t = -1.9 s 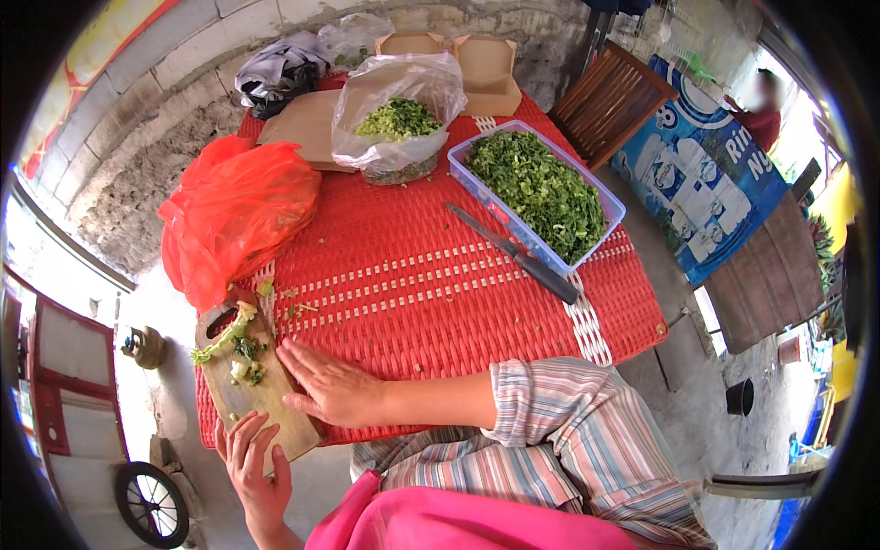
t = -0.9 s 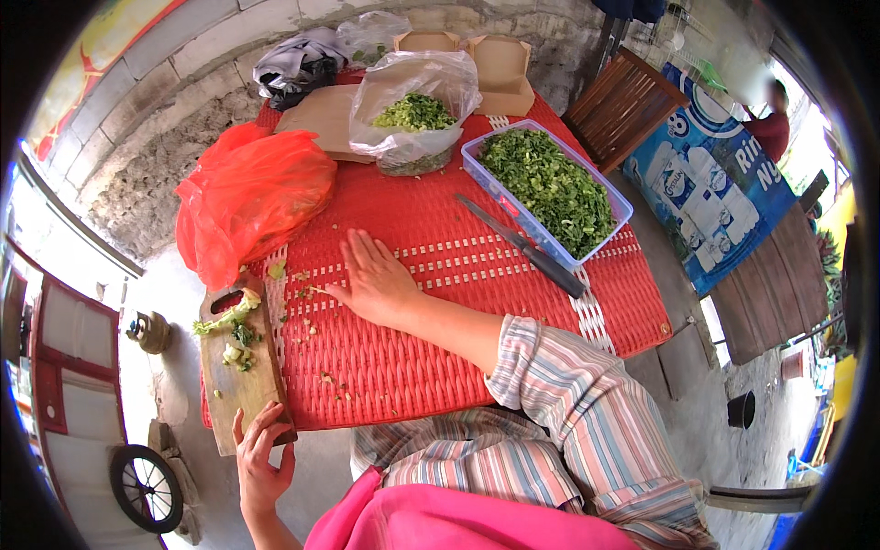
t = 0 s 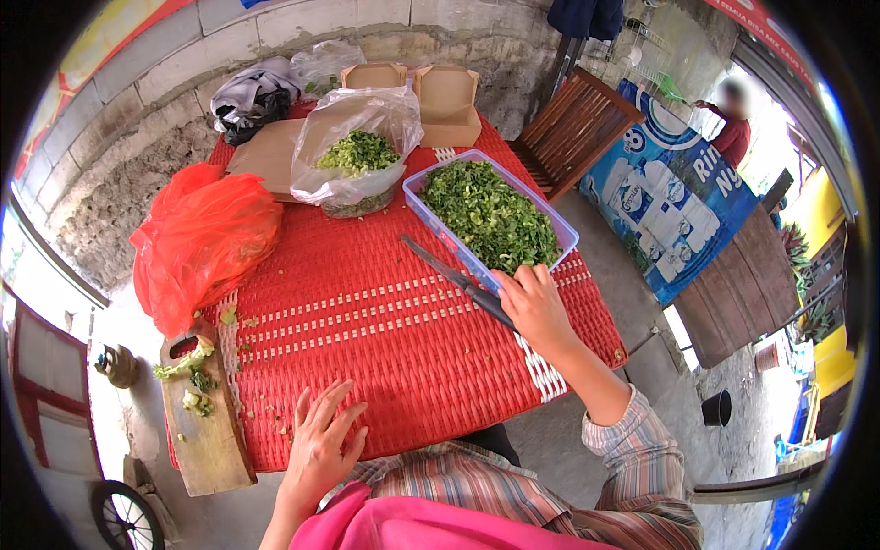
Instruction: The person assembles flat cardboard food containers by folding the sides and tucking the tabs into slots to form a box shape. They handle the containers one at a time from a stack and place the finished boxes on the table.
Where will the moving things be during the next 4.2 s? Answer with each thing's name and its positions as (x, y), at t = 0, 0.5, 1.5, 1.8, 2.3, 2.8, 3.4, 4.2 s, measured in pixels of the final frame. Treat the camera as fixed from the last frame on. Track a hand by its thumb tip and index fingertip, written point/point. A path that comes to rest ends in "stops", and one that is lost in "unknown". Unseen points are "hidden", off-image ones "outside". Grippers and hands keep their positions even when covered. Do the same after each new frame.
blue plastic tray of chopped greens: (491, 220) (477, 173) stops
black-handled knife: (462, 280) (462, 280) (463, 169) (462, 177) stops
left hand: (361, 434)/(362, 410) (375, 433)/(364, 386) (367, 409)/(339, 360) (366, 404)/(341, 354) (311, 383)/(288, 339) (318, 386)/(285, 351) (310, 393)/(272, 360) (317, 402)/(274, 370)
right hand: (500, 295)/(496, 272) (451, 232)/(450, 201) (485, 193)/(478, 169) (406, 405)/(395, 345) (397, 329)/(390, 280) (294, 302)/(312, 261) (293, 247)/(278, 236) (279, 182)/(273, 165)

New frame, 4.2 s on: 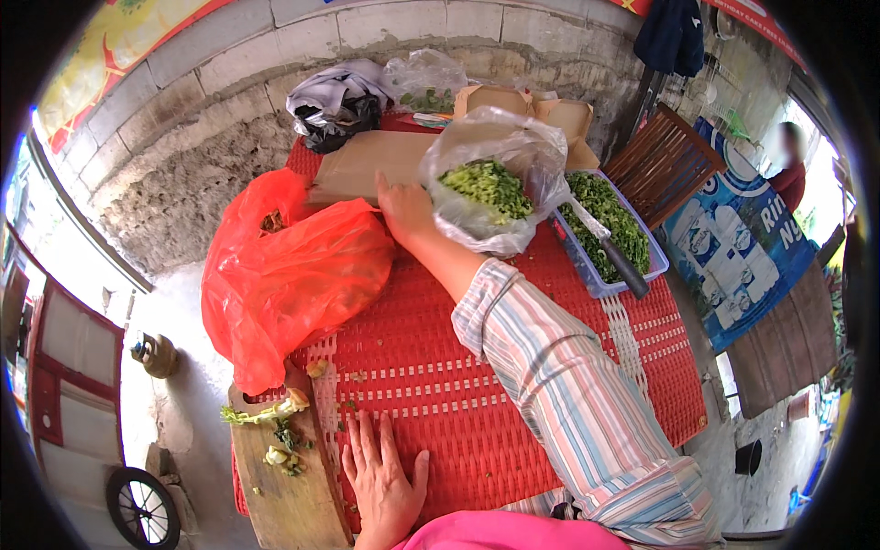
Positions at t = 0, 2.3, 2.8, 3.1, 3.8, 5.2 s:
stack of flat cardboard box blanks: (374, 168) (538, 494) (511, 454) (502, 437) (485, 388) (525, 424)
left hand: (425, 457)/(379, 419) (299, 363)/(372, 351) (384, 377)/(362, 354) (410, 373)/(379, 343) (407, 332)/(361, 294) (475, 525)/(483, 490)
right hand: (390, 198)/(383, 177) (605, 519)/(595, 508) (583, 442)/(594, 388) (541, 390)/(573, 330) (639, 293)/(655, 286) (543, 510)/(535, 485)

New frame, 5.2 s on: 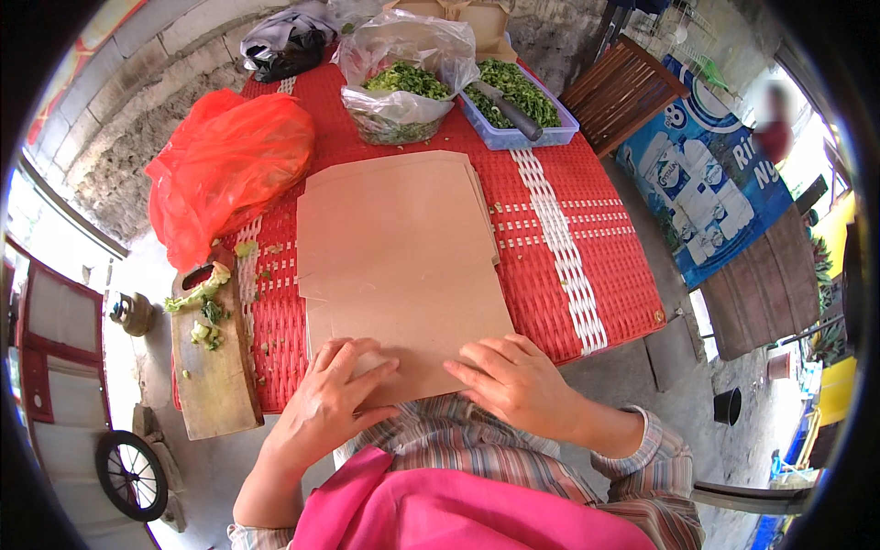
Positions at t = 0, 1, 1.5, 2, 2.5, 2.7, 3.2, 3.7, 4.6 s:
single brown cardboard box blank: (404, 302) (398, 284) (405, 286) (410, 289) (405, 286) (410, 314) (426, 338) (421, 310) (423, 311)
left hand: (392, 411)/(392, 364) (381, 362)/(393, 335) (400, 407)/(400, 365) (349, 413)/(355, 380) (340, 388)/(335, 373) (355, 431)/(354, 427) (355, 420)/(361, 401) (348, 360)/(286, 309) (412, 416)/(414, 365)
right hand: (468, 396)/(453, 363) (463, 347)/(453, 327) (426, 403)/(419, 362) (485, 370)/(479, 347) (511, 369)/(514, 294) (524, 393)/(514, 327) (521, 382)/(510, 357) (488, 316)/(538, 232) (441, 401)/(431, 363)

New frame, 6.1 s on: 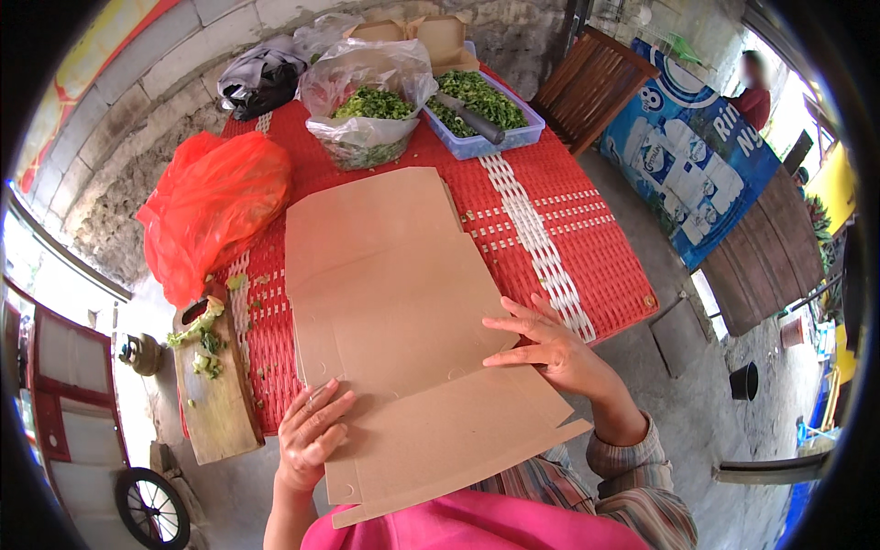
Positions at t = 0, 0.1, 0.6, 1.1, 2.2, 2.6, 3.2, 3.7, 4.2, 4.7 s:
single brown cardboard box blank: (413, 364) (414, 368) (396, 295) (403, 299) (409, 301) (404, 304) (401, 281) (388, 269) (383, 261) (386, 260)
left hand: (348, 430)/(335, 432) (358, 437)/(344, 439) (347, 388)/(323, 349) (351, 376)/(353, 339) (329, 383)/(312, 358) (298, 366)/(295, 362) (335, 380)/(297, 337) (326, 319)/(279, 282) (356, 347)/(371, 323) (374, 376)/(376, 339)
right hand: (513, 368)/(487, 365) (510, 372)/(483, 364) (485, 326)/(482, 313) (474, 328)/(465, 298) (519, 335)/(530, 299) (508, 371)/(523, 290) (488, 327)/(483, 296) (453, 285)/(462, 237) (440, 311)/(422, 289) (420, 351)/(414, 331)

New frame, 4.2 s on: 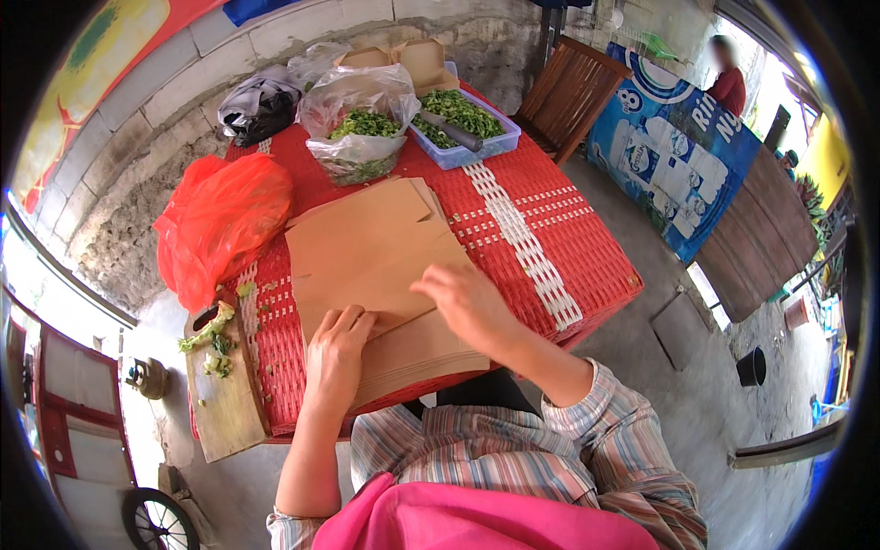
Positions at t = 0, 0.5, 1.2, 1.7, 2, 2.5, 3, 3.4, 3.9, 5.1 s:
single brown cardboard box blank: (380, 261) (383, 260) (369, 268) (371, 268) (367, 267) (366, 259) (352, 244) (356, 222) (359, 221) (403, 282)
left hand: (358, 341)/(371, 319) (375, 367)/(376, 332) (317, 354)/(303, 341) (322, 342)/(301, 321) (323, 352)/(289, 308) (317, 336)/(293, 299) (349, 341)/(316, 306) (345, 320)/(336, 310) (348, 322)/(345, 314) (396, 420)/(366, 366)
right hand: (435, 306)/(416, 286) (418, 342)/(411, 325) (464, 315)/(459, 302) (467, 315)/(459, 300) (469, 314)/(462, 299) (469, 315)/(461, 295) (366, 333)/(325, 306) (362, 318)/(346, 301) (365, 320)/(357, 308) (408, 403)/(391, 351)

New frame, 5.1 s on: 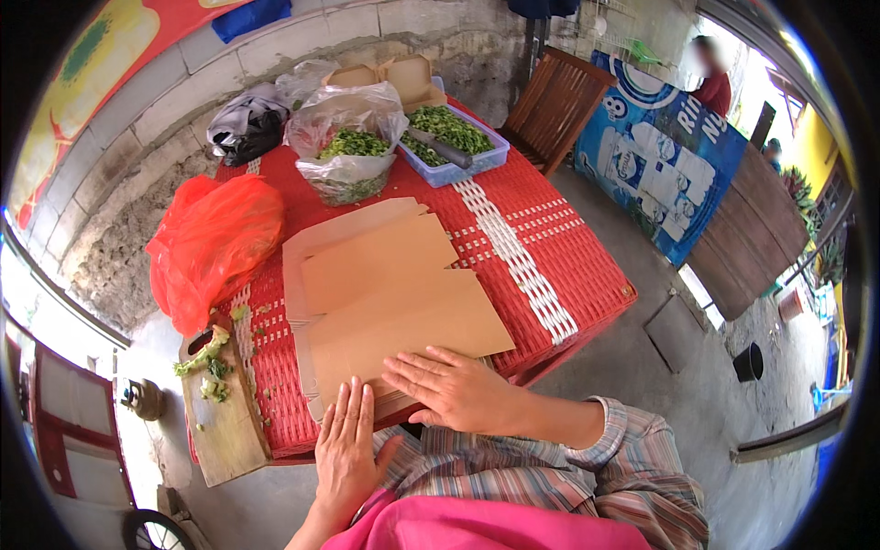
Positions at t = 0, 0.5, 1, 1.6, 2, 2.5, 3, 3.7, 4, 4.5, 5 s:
single brown cardboard box blank: (399, 302) (399, 303) (376, 301) (342, 331) stops
left hand: (397, 440)/(364, 388) (372, 436)/(357, 393) (343, 425)/(298, 381) (290, 386)/(208, 373) (320, 401)/(251, 379) (410, 388)/(413, 367) (391, 402)/(401, 375) (360, 381)/(363, 375) (356, 351)/(348, 343) (368, 381)/(380, 357) (365, 412)/(339, 361)
right hand: (409, 423)/(389, 372) (481, 322)/(492, 293) (443, 320)/(435, 269) (421, 384)/(403, 348) (443, 374)/(411, 342) (449, 370)/(420, 350) (431, 336)/(426, 320) (452, 366)/(438, 349) (423, 365)/(437, 346) (409, 352)/(414, 341) (418, 369)/(408, 350)

